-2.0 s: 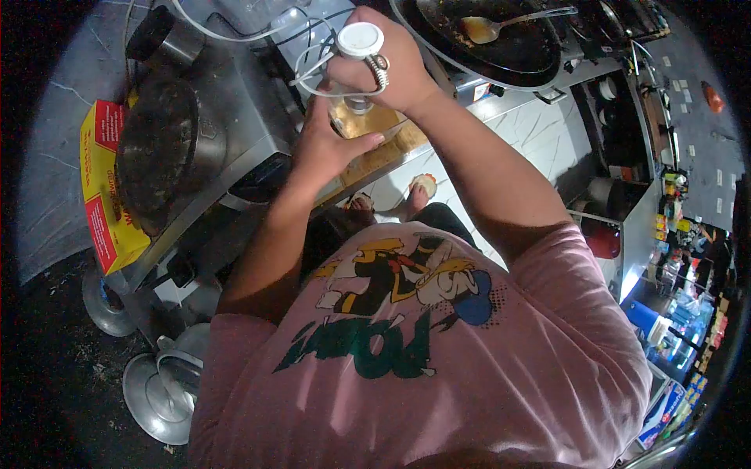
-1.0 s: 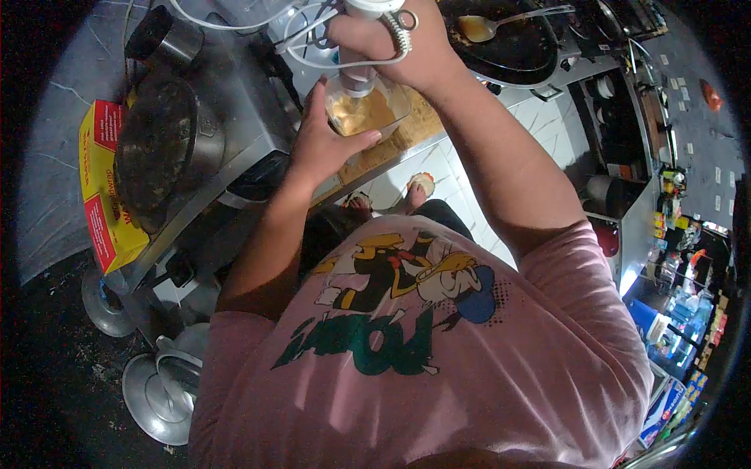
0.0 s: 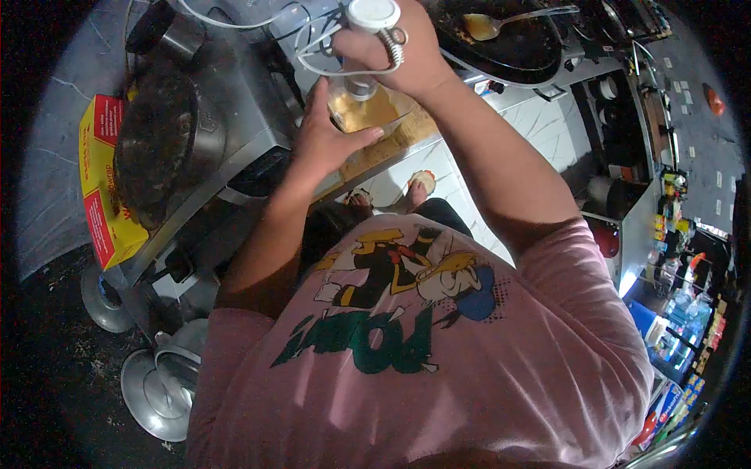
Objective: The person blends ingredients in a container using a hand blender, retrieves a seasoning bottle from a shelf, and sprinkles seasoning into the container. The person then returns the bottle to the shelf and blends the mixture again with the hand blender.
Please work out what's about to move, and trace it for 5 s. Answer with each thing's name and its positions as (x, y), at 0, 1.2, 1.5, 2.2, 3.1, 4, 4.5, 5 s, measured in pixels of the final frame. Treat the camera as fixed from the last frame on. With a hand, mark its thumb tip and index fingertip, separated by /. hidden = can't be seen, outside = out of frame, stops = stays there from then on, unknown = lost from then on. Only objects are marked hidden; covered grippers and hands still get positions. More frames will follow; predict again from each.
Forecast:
white hand blender: (366, 54) (357, 67) (366, 51) (370, 53) (377, 45) (371, 52) (373, 48) (364, 61)
right hand: (337, 40)/(362, 21) (327, 55)/(350, 36) (341, 32)/(369, 17) (344, 40)/(369, 18) (355, 27)/(382, 10) (345, 37)/(371, 18) (346, 35)/(371, 14) (336, 48)/(360, 28)

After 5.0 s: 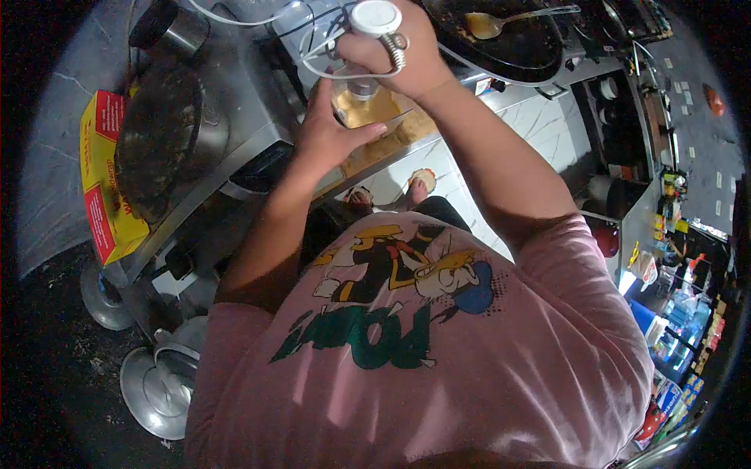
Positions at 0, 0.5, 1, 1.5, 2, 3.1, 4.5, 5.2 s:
white hand blender: (368, 56) (384, 40) (391, 36) (383, 51) (382, 43) (362, 83) (377, 68) (388, 49)
left hand: (382, 128)/(337, 72) (380, 126)/(330, 71) (380, 127)/(330, 70) (380, 127)/(333, 70) (380, 126)/(331, 70) (360, 125)/(338, 92) (380, 125)/(341, 71) (380, 126)/(334, 72)
right hand: (340, 43)/(364, 23) (356, 23)/(383, 6) (366, 18)/(392, 2) (358, 38)/(383, 22) (357, 24)/(384, 9) (343, 89)/(359, 56) (344, 59)/(362, 35) (361, 30)/(389, 15)

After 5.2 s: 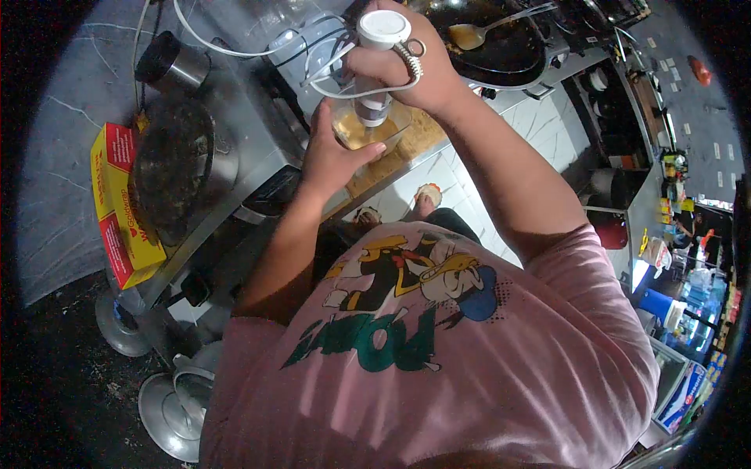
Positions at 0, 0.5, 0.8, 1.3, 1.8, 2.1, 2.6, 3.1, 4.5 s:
white hand blender: (377, 73) (366, 97) (369, 86) (371, 75) (363, 101) (359, 85) (364, 81) (355, 100) (379, 71)
left hand: (379, 145)/(331, 97) (378, 145)/(340, 98) (379, 145)/(336, 97) (379, 144)/(330, 97) (380, 145)/(342, 101) (372, 148)/(346, 105) (367, 140)/(329, 99) (365, 141)/(334, 105) (379, 145)/(334, 95)
right hand: (351, 59)/(374, 42) (342, 91)/(356, 70) (341, 84)/(352, 67) (350, 60)/(372, 44) (335, 98)/(348, 77) (335, 98)/(346, 59) (341, 86)/(355, 55) (342, 105)/(352, 73) (350, 62)/(361, 47)

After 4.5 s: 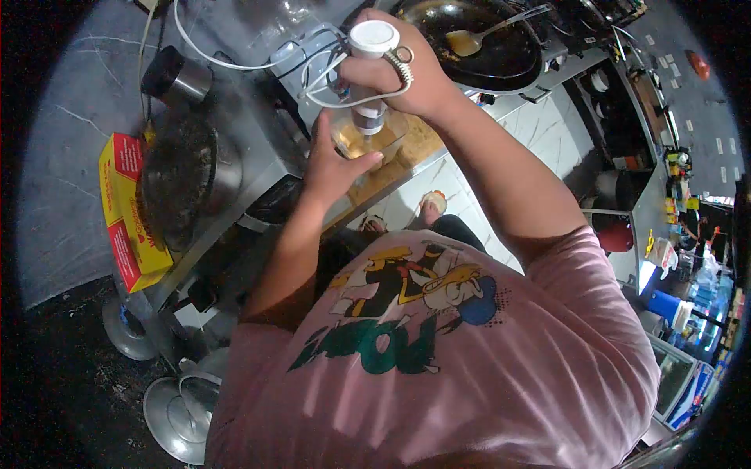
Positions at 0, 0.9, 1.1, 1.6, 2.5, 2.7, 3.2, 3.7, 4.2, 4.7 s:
white hand blender: (370, 82) (369, 82) (375, 84) (382, 105) (384, 109) (382, 108) (389, 84) (382, 96) (384, 82) (378, 94)
left hand: (377, 153)/(332, 106) (377, 154)/(331, 107) (377, 154)/(331, 105) (375, 156)/(331, 111) (377, 150)/(361, 119) (378, 153)/(354, 109) (379, 150)/(345, 92) (380, 156)/(361, 106) (379, 150)/(349, 92) (377, 152)/(359, 105)
right hand: (341, 74)/(352, 60) (341, 77)/(357, 53) (348, 77)/(367, 53) (360, 99)/(367, 80) (363, 107)/(374, 84) (359, 106)/(372, 84) (369, 77)/(388, 54) (362, 91)/(374, 71) (366, 72)/(379, 53) (359, 94)/(365, 69)

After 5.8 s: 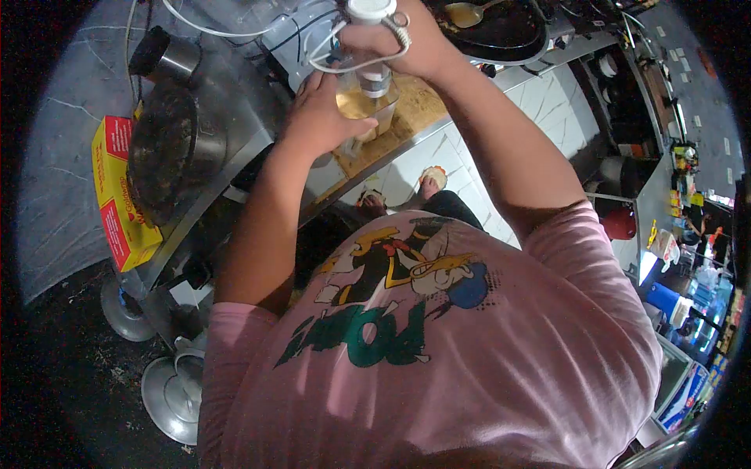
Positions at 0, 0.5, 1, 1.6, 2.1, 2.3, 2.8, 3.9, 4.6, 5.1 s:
white hand blender: (373, 49) (370, 43) (368, 44) (351, 48) (318, 73) (309, 72) stops
right hand: (345, 39)/(360, 19) (341, 31)/(360, 10) (340, 31)/(359, 9) (322, 36)/(340, 16) (277, 78)/(292, 41) (296, 91)/(307, 49) (439, 140)/(437, 124) unknown

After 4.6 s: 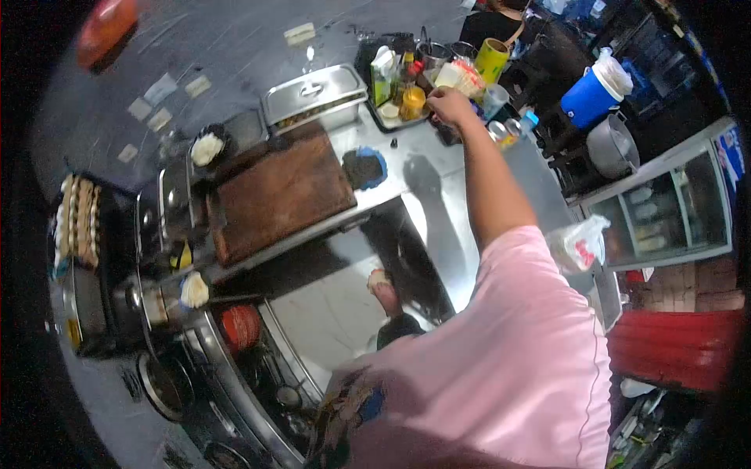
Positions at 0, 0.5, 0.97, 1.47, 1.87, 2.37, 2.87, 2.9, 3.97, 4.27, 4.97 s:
seasoning bottle with red flip cap: hidden hidden hidden (414, 28) (315, 102) outside outside outside outside outside outside
left hand: (332, 366)/(321, 354) (331, 337)/(321, 332) (334, 342)/(325, 339) (330, 353)/(322, 349) (313, 415)/(303, 403) outside outside outside outside outside outside
right hand: (427, 101)/(428, 99) (419, 64)/(422, 62) (411, 56)/(414, 57) (422, 5)/(428, 3) (329, 57)/(335, 63) outside outside outside outside unknown

